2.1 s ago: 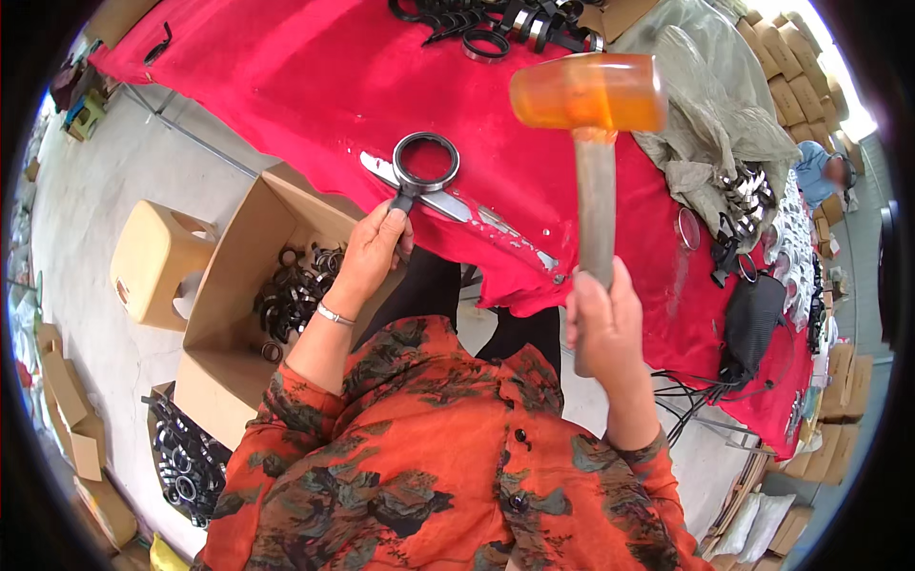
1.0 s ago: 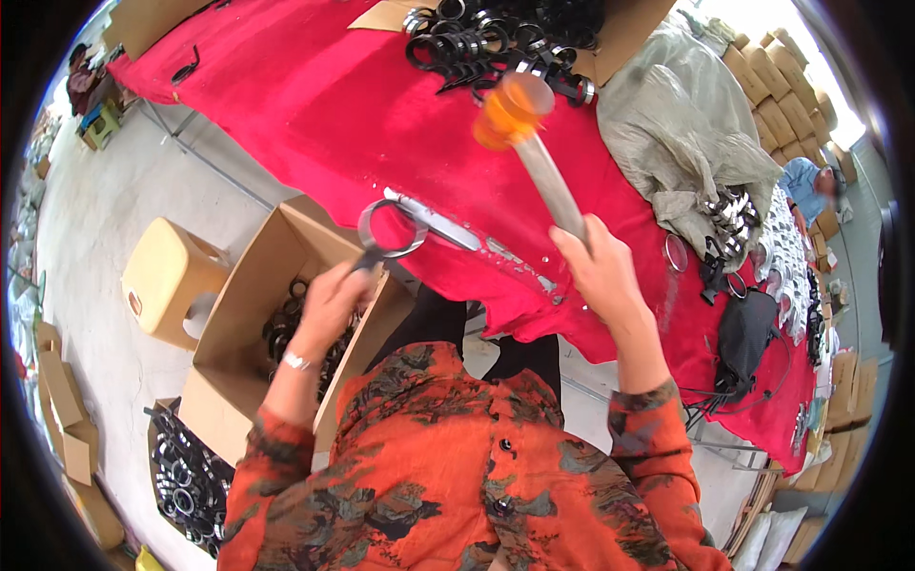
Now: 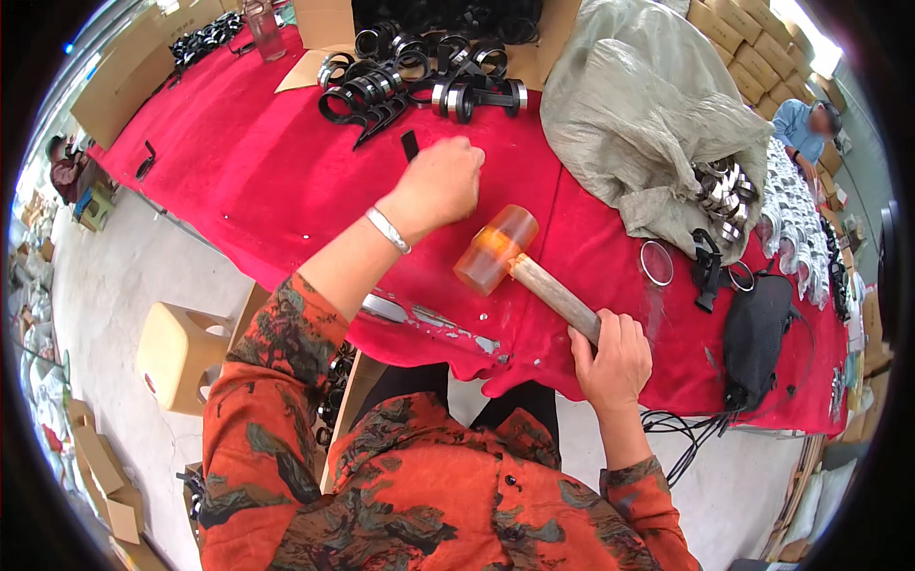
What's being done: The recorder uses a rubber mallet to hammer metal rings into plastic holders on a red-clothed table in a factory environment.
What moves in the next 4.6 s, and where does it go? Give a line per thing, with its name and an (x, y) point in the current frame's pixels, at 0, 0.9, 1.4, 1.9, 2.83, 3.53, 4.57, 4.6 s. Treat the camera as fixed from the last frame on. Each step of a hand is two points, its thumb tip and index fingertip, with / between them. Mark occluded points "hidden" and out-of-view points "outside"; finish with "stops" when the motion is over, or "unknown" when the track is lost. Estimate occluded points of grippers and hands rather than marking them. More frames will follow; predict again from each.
orange rubber mallet with wooden handle: (519, 267) (448, 291) (486, 310) (338, 310) (469, 228) (474, 267) (519, 268) (517, 270)
black plastic holder with metal ring: (417, 147) (380, 282) (394, 279) (402, 279) (394, 282) (388, 276) hidden hidden
left hand: (471, 173)/(470, 169) (369, 318)/(371, 318) (379, 316)/(384, 325) (386, 321)/(386, 331) (379, 326)/(381, 337) (378, 321)/(380, 332) (381, 137)/(371, 130) (389, 131)/(378, 125)
right hand: (577, 332)/(603, 316) (489, 382)/(493, 399) (514, 411)/(531, 403) (419, 380)/(450, 361) (510, 335)/(519, 355) (501, 391)/(523, 398) (576, 332)/(603, 316) (575, 332)/(602, 316)

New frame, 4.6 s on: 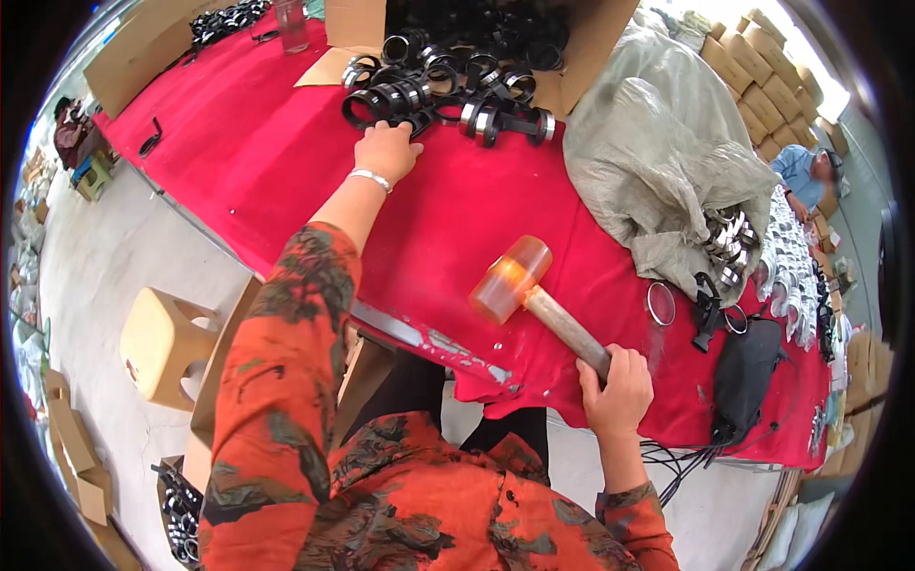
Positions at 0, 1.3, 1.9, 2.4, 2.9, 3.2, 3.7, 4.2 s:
orange rubber mallet with wooden handle: (533, 298) (473, 310) (461, 349) (355, 299) (420, 230) (425, 239) (495, 270) (422, 248)
black plastic holder with metal ring: (363, 108) (370, 303) (378, 291) (384, 297) (375, 296) (379, 291) (376, 292) (370, 293)
left hand: (418, 143)/(408, 135) (349, 332)/(357, 340) (369, 325)/(376, 341) (378, 328)/(380, 344) (374, 330)/(378, 343) stops
right hand: (583, 363)/(610, 351) (513, 401)/(514, 409) (493, 437)/(509, 408) (420, 381)/(449, 365) (472, 322)/(503, 330) (457, 326)/(488, 334) (519, 378)/(522, 389) (470, 370)/(496, 375)

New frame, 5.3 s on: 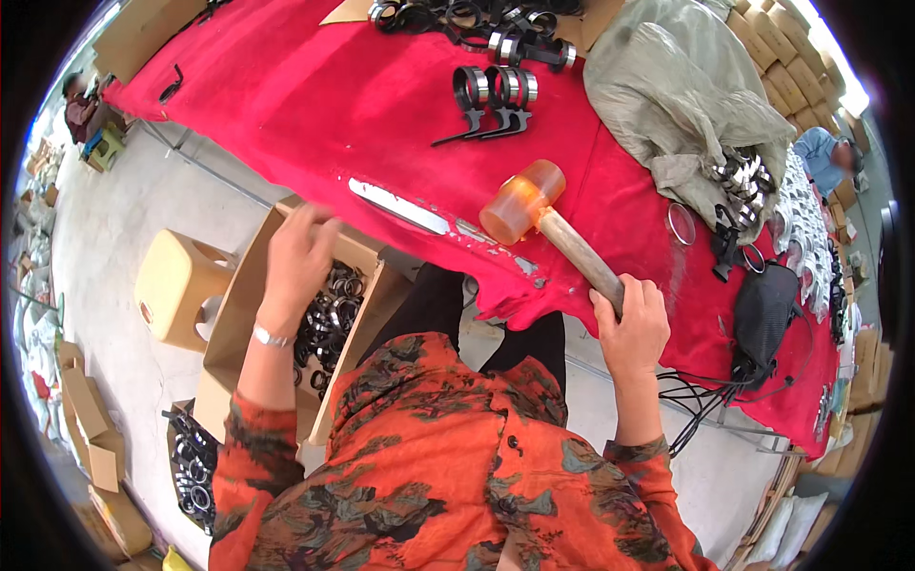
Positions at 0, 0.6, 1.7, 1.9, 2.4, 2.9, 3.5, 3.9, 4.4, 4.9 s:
orange rubber mallet with wooden handle: (546, 220) (546, 217) (442, 137) (373, 189) (435, 115) (490, 118) (472, 199) (371, 189) (413, 121) (520, 200)
black plastic holder with metal ring: (470, 90) (421, 141) (389, 181) (396, 181) (389, 177) (387, 183) (390, 179) (393, 174) (383, 181) (356, 209)
left hand: (334, 223)/(328, 219) (394, 186)/(396, 190) (375, 218)/(387, 237) (380, 216)/(393, 236) (381, 222)/(390, 243) (372, 223)/(385, 244) (378, 217)/(390, 237) (379, 218)/(391, 239) (376, 219)/(389, 240) (339, 250)/(357, 259)
right hand: (599, 296)/(622, 281) (598, 286)/(626, 279) (488, 283)/(508, 239) (437, 262)/(468, 262) (480, 182)/(501, 209) (523, 209)/(524, 240) (502, 293)/(523, 297) (451, 263)/(484, 249) (470, 193)/(505, 205) (576, 278)/(597, 264)

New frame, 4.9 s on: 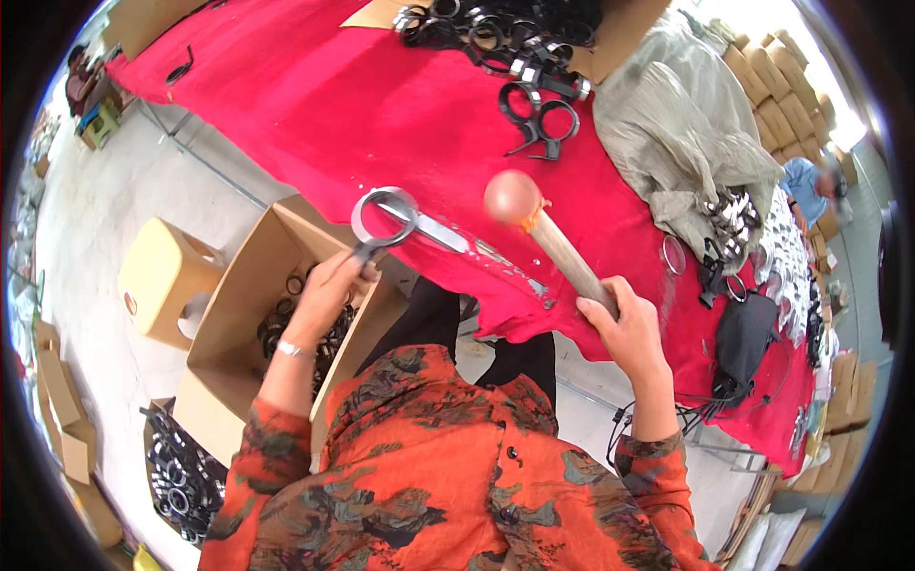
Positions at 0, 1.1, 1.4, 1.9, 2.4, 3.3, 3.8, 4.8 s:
orange rubber mallet with wooden handle: (538, 226) (558, 247) (566, 214) (518, 226) (430, 141) (578, 178) (507, 283) (600, 243)
black plastic holder with metal ring: (519, 103) (485, 198) (456, 216) (447, 213) (450, 215) (460, 214) (457, 213) hidden
left hand: (356, 257)/(371, 267) (436, 232)/(440, 237) (413, 245)/(415, 260) (421, 244)/(427, 261) (425, 255)/(422, 273) (426, 249)/(428, 268) (434, 248)/(435, 269) (336, 237)/(333, 230)
right hand: (585, 301)/(602, 290) (608, 311)/(631, 301) (592, 317)/(587, 336) (557, 339)/(564, 339) (507, 258)/(524, 264) (590, 298)/(567, 307) (522, 359)/(539, 353) (627, 311)/(650, 305)

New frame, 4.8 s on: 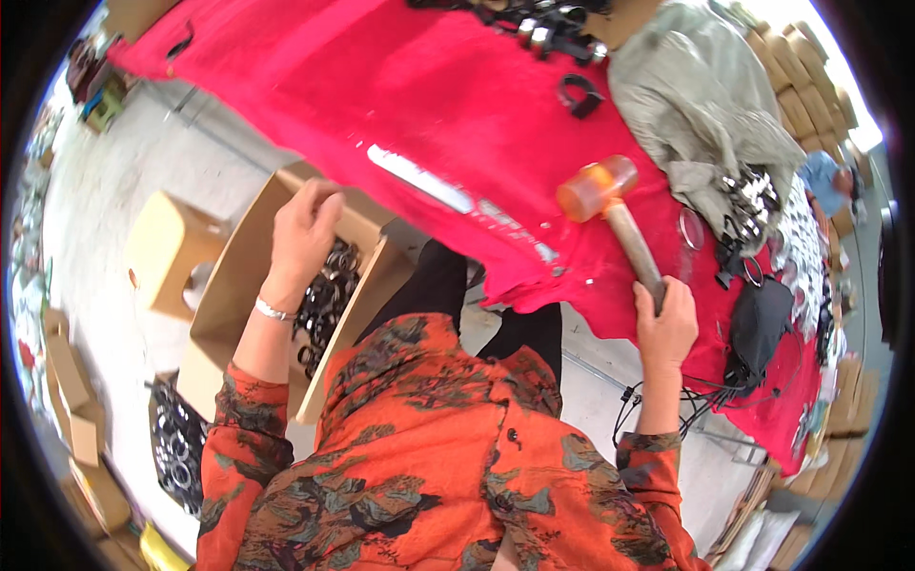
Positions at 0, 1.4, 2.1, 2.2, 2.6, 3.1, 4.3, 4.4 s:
orange rubber mallet with wooden handle: (615, 211) (571, 198) (440, 113) (474, 60) (546, 104) (543, 142) (501, 131) (539, 137)
black plastic holder with metal ring: (578, 96) (451, 164) (451, 169) (451, 164) (459, 167) (432, 161) (405, 199) (355, 215)
left hand: (335, 198)/(332, 192) (420, 209)/(424, 227) (428, 210)/(425, 228) (426, 213)/(424, 231) (427, 213)/(428, 227) (408, 207)/(411, 225) (365, 244)/(359, 259) (322, 257)/(316, 263)
right hand: (641, 286)/(665, 281) (567, 308)/(567, 310) (514, 212)/(533, 228) (540, 191)/(558, 211) (581, 201)/(578, 236) (552, 275)/(549, 292) (548, 226)/(572, 232) (586, 231)/(609, 231)

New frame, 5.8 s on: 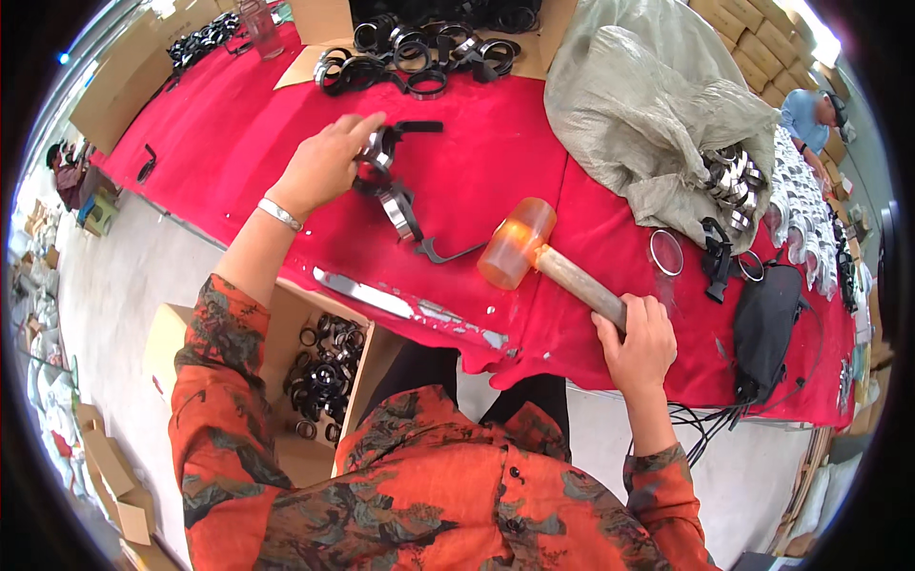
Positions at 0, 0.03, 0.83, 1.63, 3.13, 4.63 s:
orange rubber mallet with wooden handle: (543, 258) (542, 257) (530, 249) (497, 323) (465, 229) (413, 323)
black plastic holder with metal ring: (400, 214) (398, 214) (377, 259) (394, 285) (415, 290) hidden
black plastic holder with metal ring: (377, 147) (376, 147) (359, 190) stops
black plastic holder with metal ring: (370, 174) (362, 164) (343, 168) stops
left hand: (345, 160)/(385, 126) (342, 157)/(378, 122) (338, 275)/(332, 259) (391, 325)/(391, 324) (401, 326)/(405, 340) (404, 322)/(411, 334)
right hand: (601, 319)/(626, 302) (601, 318)/(626, 301) (584, 327)/(599, 331) (526, 414)/(514, 414) (506, 324)/(519, 341) (477, 417)/(507, 401)

